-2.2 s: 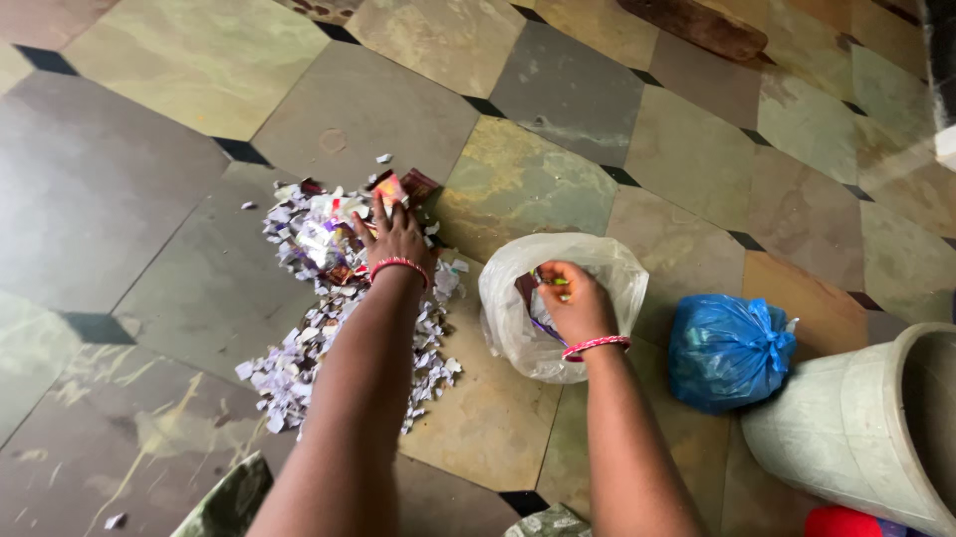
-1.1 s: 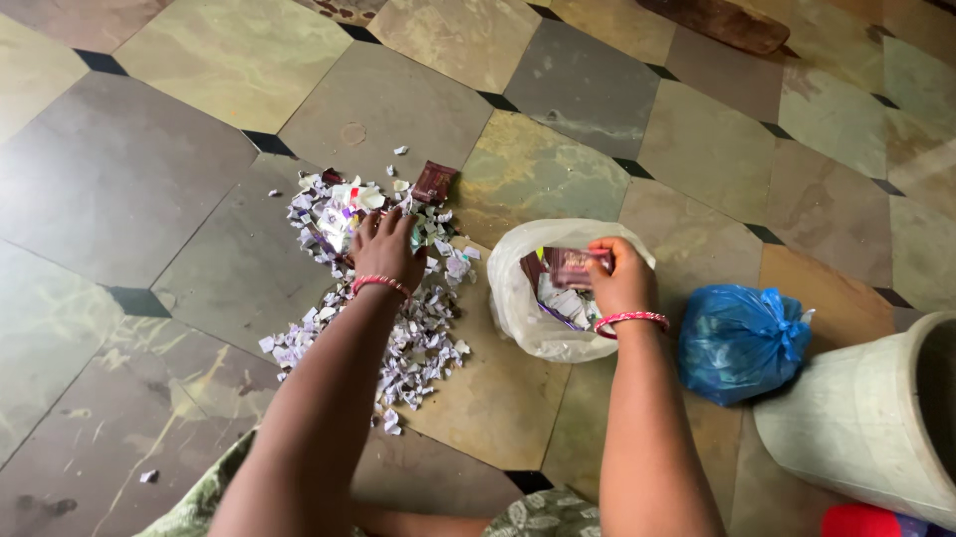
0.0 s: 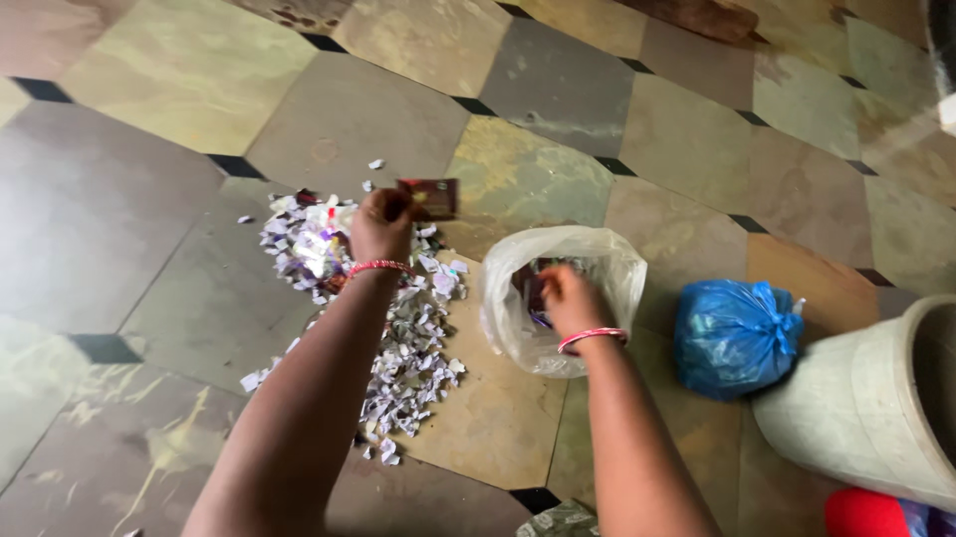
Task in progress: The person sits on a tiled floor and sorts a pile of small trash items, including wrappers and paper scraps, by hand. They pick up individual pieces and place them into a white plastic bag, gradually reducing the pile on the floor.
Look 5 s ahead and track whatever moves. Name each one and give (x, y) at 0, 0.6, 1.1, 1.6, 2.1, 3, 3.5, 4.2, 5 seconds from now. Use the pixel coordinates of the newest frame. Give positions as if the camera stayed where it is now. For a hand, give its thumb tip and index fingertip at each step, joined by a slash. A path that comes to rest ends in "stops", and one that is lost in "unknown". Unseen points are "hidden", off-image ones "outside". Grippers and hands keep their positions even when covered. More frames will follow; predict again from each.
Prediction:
white plastic bag: (562, 298) (562, 298) (555, 287) (601, 283) (591, 287) (555, 313) (558, 305) (528, 334) (526, 318)
brown snack wrapper: (427, 198) (562, 271) (552, 273) hidden hidden hidden hidden hidden hidden
small dark brown wrapper: hidden hidden hidden hidden hidden hidden (340, 263) (378, 283) (518, 314)
left hand: (413, 201)/(408, 194) (517, 307)/(518, 270) (526, 285)/(536, 198) (529, 280)/(514, 247) (400, 270)/(392, 237) (349, 261)/(315, 227) (344, 263)/(323, 256) (361, 318)/(339, 319) (339, 313)/(334, 311)
right hand: (547, 289)/(546, 279) (583, 269)/(598, 247) (548, 305)/(568, 257) (585, 270)/(612, 245) (526, 298)/(547, 241) (531, 276)/(534, 261) (498, 301)/(510, 257) (440, 322)/(432, 278) (563, 305)/(559, 293)

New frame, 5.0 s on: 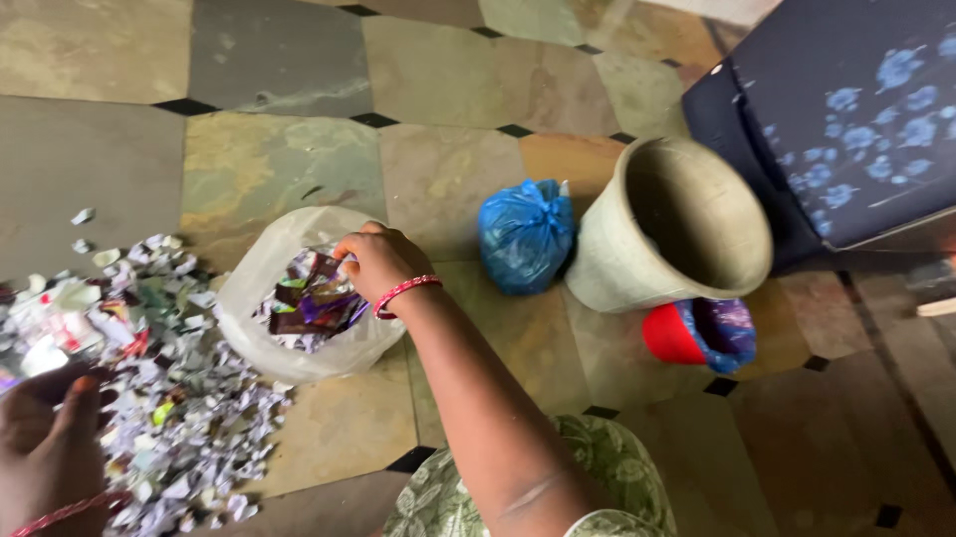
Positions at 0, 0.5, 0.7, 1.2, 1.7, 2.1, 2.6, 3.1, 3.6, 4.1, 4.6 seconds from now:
white plastic bag: (311, 294) (327, 291) (322, 293) (303, 286) (307, 298) (328, 293) (328, 293) (340, 279) (331, 255) (329, 245) (345, 238)
bright red wrapper: hidden hidden hidden (119, 315) (90, 317) (141, 345) (269, 304) (300, 297) stops
pile of paper scraps: (157, 373) (157, 373) (157, 373) (157, 373) (157, 373) (157, 373) (157, 373) (157, 373) (157, 373) (157, 373) (137, 382)
left hand: (87, 379)/(84, 379) (92, 361)/(89, 356) (70, 351)/(52, 340) (77, 333)/(54, 329) (35, 366)/(36, 360) (90, 383)/(80, 382) (187, 358)/(140, 330) (221, 354)/(189, 330) (265, 317)/(228, 249) (271, 306)/(215, 251) (70, 450)/outside
right hand: (351, 267)/(345, 257) (317, 266)/(308, 242) (307, 266)/(295, 244) (284, 259)/(270, 238) (258, 282)/(246, 263) (250, 325)/(231, 302) (289, 291)/(289, 277) (372, 248)/(371, 230) (395, 221)/(384, 191) (377, 219)/(358, 190) (252, 381)/(213, 398)

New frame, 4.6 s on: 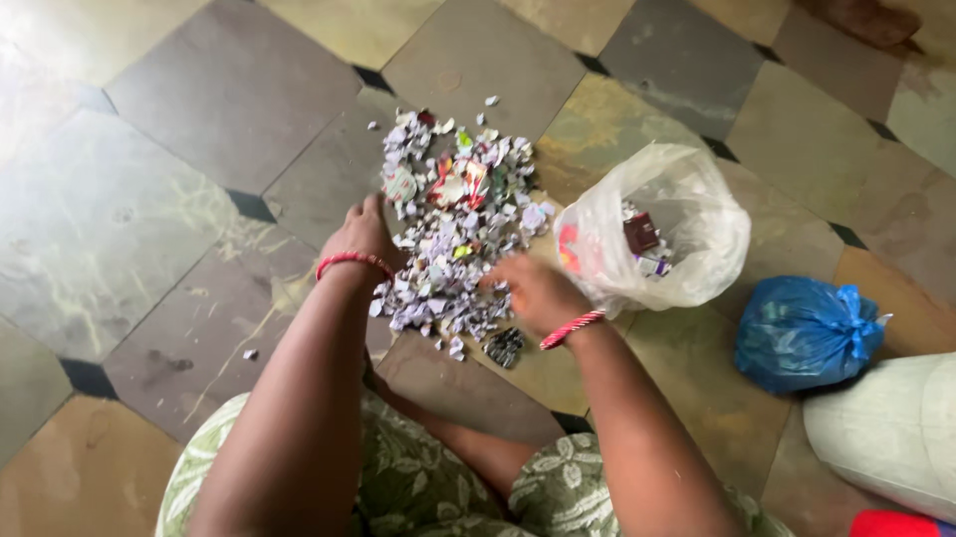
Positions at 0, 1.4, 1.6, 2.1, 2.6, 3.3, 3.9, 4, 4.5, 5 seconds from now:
white plastic bag: (653, 231) (653, 231) (653, 231) (653, 231) (653, 231) (653, 231) (653, 231) (653, 231) (650, 254) (633, 280)
clear plastic wrapper: (399, 183) (399, 183) (399, 183) (399, 183) (394, 191) (461, 191) (519, 240) (569, 222) (688, 245) hidden
pile of paper scraps: (456, 239) (454, 219) (453, 218) (448, 219) (462, 225) (471, 231) stops
left hand: (401, 253)/(379, 208) (443, 286)/(429, 291) (419, 301)/(415, 297) (449, 262)/(407, 225) (406, 214)/(393, 204) (442, 228)/(455, 207) (445, 260)/(440, 229) (440, 253)/(432, 227) (447, 258)/(439, 233) (446, 262)/(438, 237)
right hand: (521, 290)/(491, 282) (475, 329)/(449, 322) (445, 375)/(415, 354) (503, 298)/(488, 278) (497, 344)/(473, 348) (517, 268)/(506, 243) (540, 237)/(543, 229) (593, 221)/(594, 211) (709, 266)/(710, 244) (616, 298)/(626, 254)

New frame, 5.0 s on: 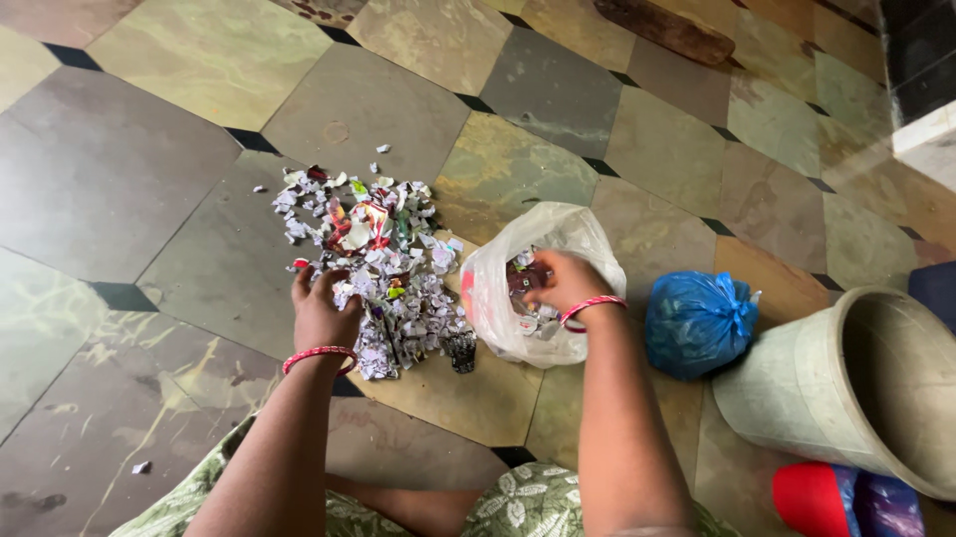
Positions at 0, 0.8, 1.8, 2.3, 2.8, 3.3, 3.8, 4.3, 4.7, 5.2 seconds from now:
white plastic bag: (541, 283) (535, 284) (530, 276) (530, 276) (565, 287) stops
red, pink and yellow foil packet: (361, 227) (357, 222) (347, 218) (360, 203) (428, 261) (427, 265) (585, 262) (562, 298) (551, 277) (555, 271)
left hand: (357, 298)/(344, 273) (413, 256)/(387, 225) (421, 252)/(392, 212) (356, 223)/(354, 191) (407, 270)/(402, 223) (401, 265)/(399, 232) (368, 283)/(362, 262) (372, 293)/(364, 270) stops
right hand: (528, 303)/(530, 261) (508, 249)/(508, 224) (497, 247)/(497, 224) (490, 244)/(491, 221) (434, 299)/(458, 240) (460, 268)/(460, 246) (604, 250)/(615, 240) (581, 301)/(584, 287) (547, 269)/(540, 250) (567, 262)/(554, 224)

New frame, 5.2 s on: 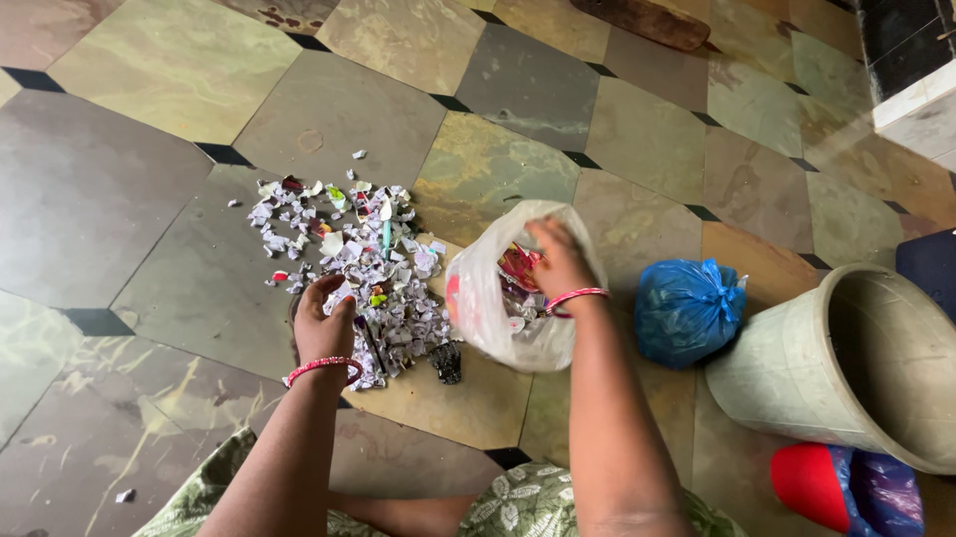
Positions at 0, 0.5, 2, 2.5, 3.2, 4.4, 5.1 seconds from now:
white plastic bag: (526, 285) (523, 284) (540, 254) stops
black and silver wrapper: (445, 362) (445, 362) (444, 359) (424, 319) (439, 270) hidden hidden
left hand: (349, 301)/(341, 280) (351, 301)/(341, 280) (352, 298)/(348, 280) (398, 317)/(397, 296) (402, 299)/(395, 284) (335, 285)/(331, 273) (337, 301)/(333, 292)
right hand: (543, 261)/(529, 224) (573, 257)/(578, 237) (450, 353)/(455, 316) (446, 310)/(447, 301) (466, 260)/(471, 249) (426, 295)/(420, 281) (408, 362)/(399, 339)

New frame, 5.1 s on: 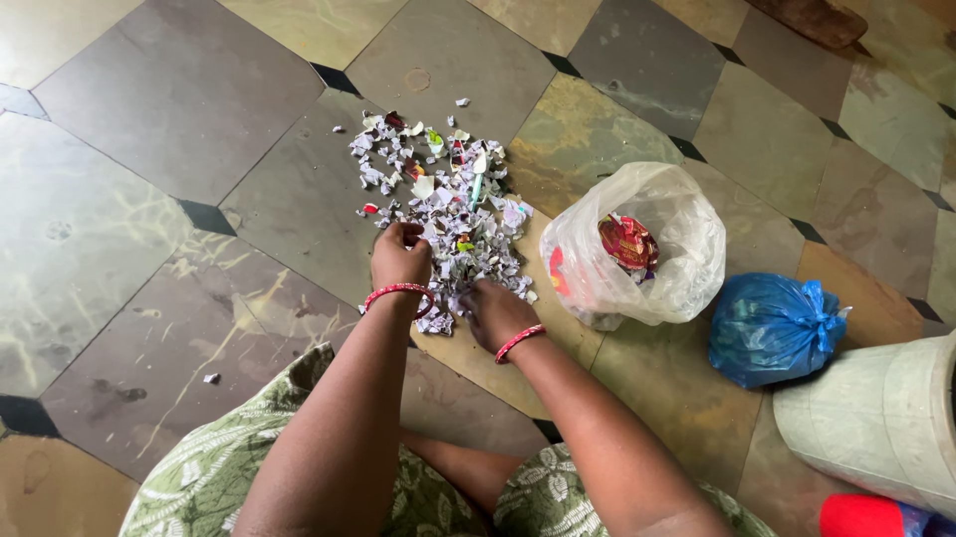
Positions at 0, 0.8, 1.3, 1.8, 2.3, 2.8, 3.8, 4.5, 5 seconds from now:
small wrapper scrap: (465, 303) (492, 249) (508, 256) (514, 254) (678, 252) hidden hidden hidden hidden
thin dark wrapper strip: hidden hidden hidden hidden hidden hidden (497, 296) (495, 281) (484, 271)
left hand: (420, 244)/(417, 234) (444, 247)/(447, 233) (504, 261)/(502, 259) (504, 254)/(512, 260) (457, 236)/(459, 227) (441, 220)/(438, 206) (439, 313)/(430, 310) (482, 277)/(462, 254) (483, 263)/(475, 264)
right hand: (472, 319)/(468, 295) (502, 251)/(494, 240) (518, 273)/(516, 249) (531, 249)/(534, 243) (681, 248)/(681, 240) (561, 229)/(551, 216) (509, 291)/(515, 280) (502, 286)/(510, 277) (491, 281)/(499, 274)

